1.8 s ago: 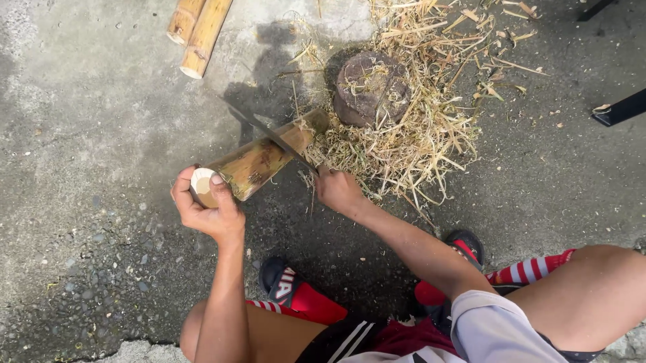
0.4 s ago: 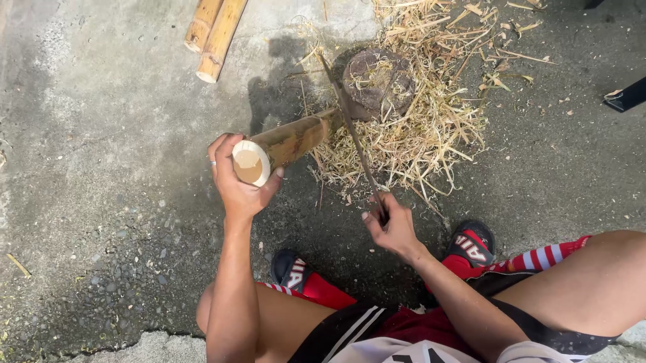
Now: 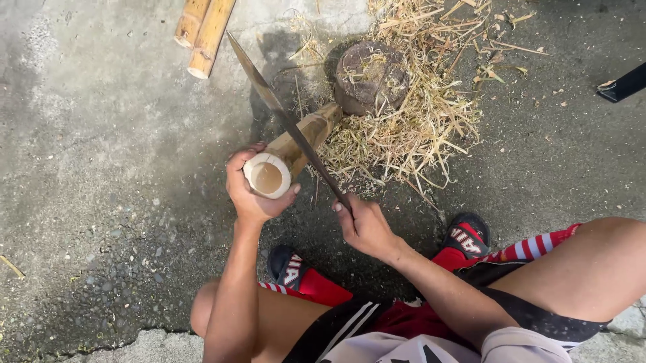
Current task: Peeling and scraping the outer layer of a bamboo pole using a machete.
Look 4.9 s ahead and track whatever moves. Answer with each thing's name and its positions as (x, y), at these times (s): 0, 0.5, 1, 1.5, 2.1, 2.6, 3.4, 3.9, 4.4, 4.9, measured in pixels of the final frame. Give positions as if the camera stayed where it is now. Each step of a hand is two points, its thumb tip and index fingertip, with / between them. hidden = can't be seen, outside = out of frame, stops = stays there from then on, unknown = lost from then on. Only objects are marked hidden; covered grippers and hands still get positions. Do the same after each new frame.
partly scraped bamboo pole: (294, 147) (297, 148) (295, 147) (287, 148) (282, 149) (281, 147) (277, 149) (270, 148) stops
long steel machete: (292, 127) (274, 120) (239, 132) (261, 123) (227, 132) (241, 124) (270, 124) (310, 122) (310, 123) (300, 126)
left hand: (298, 183)/(254, 153) (303, 186)/(255, 158) (296, 182)/(251, 158) (282, 182)/(243, 159) (278, 184)/(236, 156) (273, 184)/(232, 157) (268, 184)/(226, 156) (260, 184)/(218, 155) (254, 186)/(213, 158) (256, 178)/(214, 156)
right hand: (340, 205)/(336, 204) (328, 195)/(333, 198) (323, 189)/(331, 187) (323, 180)/(330, 181) (317, 181)/(325, 180) (319, 170)/(325, 172) (328, 163)/(333, 170) (338, 158)/(344, 165) (339, 154)/(346, 160) (333, 158)/(340, 167)

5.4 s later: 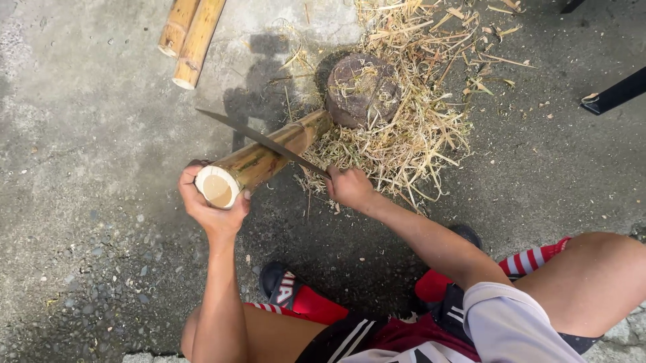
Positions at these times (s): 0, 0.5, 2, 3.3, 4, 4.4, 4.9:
long steel machete: (270, 144) (311, 139) (318, 126) (228, 156) (246, 138) (248, 134) (244, 143)
left hand: (246, 188)/(202, 169) (248, 188)/(202, 168) (250, 194)/(206, 173) (265, 200)/(222, 184) (263, 196)/(221, 181) (260, 193)/(219, 180) (257, 197)/(217, 182)
right hand: (331, 174)/(333, 173) (350, 173)/(353, 172) (352, 174)/(352, 169) (307, 209)/(317, 208) (310, 193)/(317, 196) (310, 187)/(317, 192) (308, 184)/(314, 190)

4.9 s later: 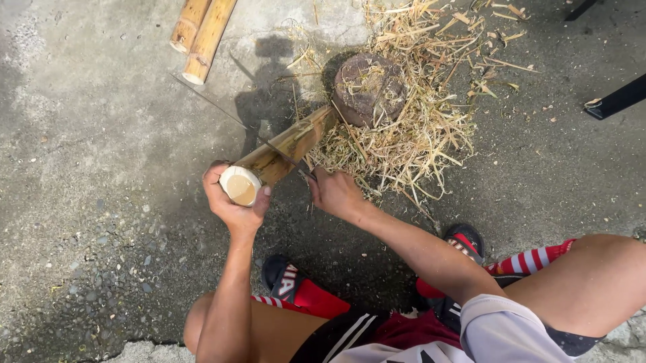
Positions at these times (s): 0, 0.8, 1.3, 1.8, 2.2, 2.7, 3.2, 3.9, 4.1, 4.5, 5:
long steel machete: (253, 133) (287, 127) (298, 122) (306, 135) (224, 142) (262, 134) (257, 131) (292, 127) (251, 132) (268, 129) (300, 121)
right hand: (314, 176)/(320, 182) (324, 164)/(330, 171) (332, 157)/(337, 164) (338, 172)/(342, 179) (304, 194)/(311, 193) (311, 184)/(316, 186) (311, 186)/(317, 188) (320, 167)/(325, 177) (316, 178)/(320, 185) (319, 170)/(321, 173) (327, 166)/(329, 172)

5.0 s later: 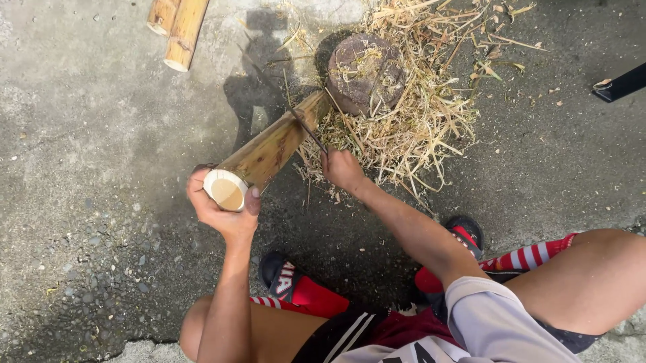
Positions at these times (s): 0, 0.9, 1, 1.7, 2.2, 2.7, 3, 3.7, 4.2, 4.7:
long steel machete: (293, 112) (275, 119) (308, 121) (328, 134) (239, 147) (276, 127) (264, 126) (261, 122) (282, 118) (254, 125)
left hand: (256, 189)/(210, 172) (253, 188)/(208, 174) (248, 186)/(202, 172) (257, 189)/(211, 172) (271, 200)/(230, 179) (266, 199)/(224, 178) (262, 198)/(219, 176) (255, 195)/(210, 173) stops
right hand: (323, 158)/(325, 165) (323, 157)/(325, 165) (329, 157)/(331, 162) (354, 181)/(357, 186) (313, 193)/(322, 195) (321, 171)/(328, 178) (315, 171)/(321, 177) (311, 170)/(319, 175) (320, 160)/(324, 170) (313, 169)/(320, 175)

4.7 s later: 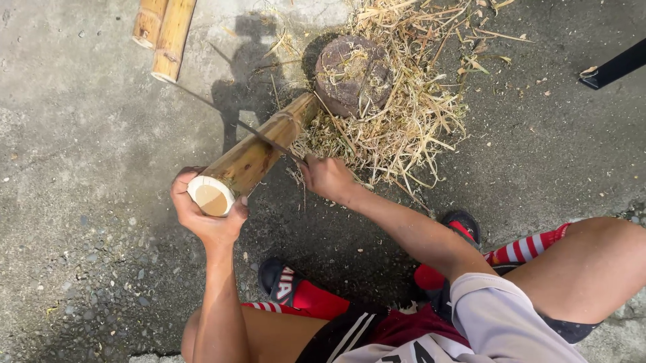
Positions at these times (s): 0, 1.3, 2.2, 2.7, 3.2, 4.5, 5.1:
partly scraped bamboo pole: (250, 157) (259, 139) (284, 170) (281, 175) (269, 169) (262, 170) (261, 169)
long steel machete: (243, 125) (374, 157) (223, 138) (206, 149) (233, 135) (234, 136) (301, 139)
left hand: (242, 196)/(197, 175) (248, 157)/(196, 132) (290, 213)/(228, 177) (281, 209)/(230, 186) (263, 201)/(214, 178) (249, 200)/(200, 178) (246, 201)/(197, 178)
right hand: (305, 166)/(312, 172) (380, 202)/(381, 212) (311, 212)/(318, 214) (309, 211)/(316, 208) (303, 193)/(312, 196) (307, 184)/(316, 189) (324, 172)/(329, 177)

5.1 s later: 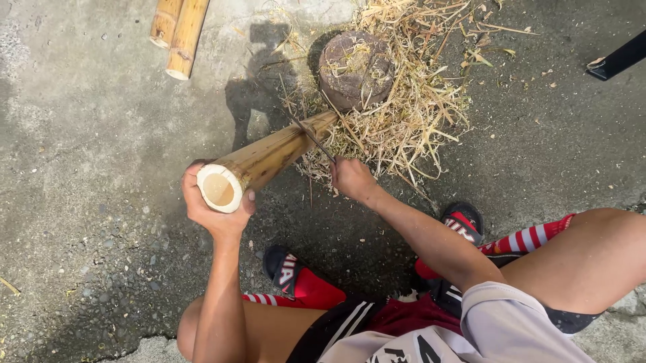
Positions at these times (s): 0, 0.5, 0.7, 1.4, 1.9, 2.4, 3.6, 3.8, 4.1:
long steel machete: (308, 132) (306, 134) (280, 137) (310, 136) (317, 139) (201, 147) (224, 137) (227, 137) (287, 126)
left hand: (251, 187)/(206, 165) (252, 182)/(206, 160) (251, 180)/(207, 161) (253, 181)/(210, 161) (253, 187)/(206, 168) (256, 194)/(212, 175) (258, 196)/(210, 179) stops
right hand: (331, 165)/(336, 170) (339, 168)/(344, 172) (328, 177)/(334, 179) (344, 173)/(351, 176) (346, 169)/(352, 174) (293, 204)/(300, 198) (305, 193)/(313, 192) (306, 192)/(315, 192) (326, 175)/(331, 180)

